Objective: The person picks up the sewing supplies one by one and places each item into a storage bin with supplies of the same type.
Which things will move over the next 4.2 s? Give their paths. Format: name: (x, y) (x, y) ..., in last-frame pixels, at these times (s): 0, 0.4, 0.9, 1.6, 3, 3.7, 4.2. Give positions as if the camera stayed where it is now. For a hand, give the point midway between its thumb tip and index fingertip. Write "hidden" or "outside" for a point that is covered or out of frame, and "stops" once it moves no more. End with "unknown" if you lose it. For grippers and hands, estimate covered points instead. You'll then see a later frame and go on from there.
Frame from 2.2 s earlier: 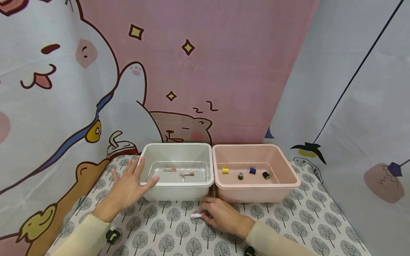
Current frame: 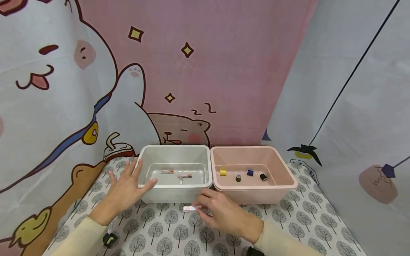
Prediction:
small pale pink clip: (190, 208) (190, 198) (191, 184) (193, 164) (190, 143) (184, 175) (184, 175)
right hand: (199, 211) (200, 200) (200, 186) (202, 165) (198, 144) (199, 146) (204, 149)

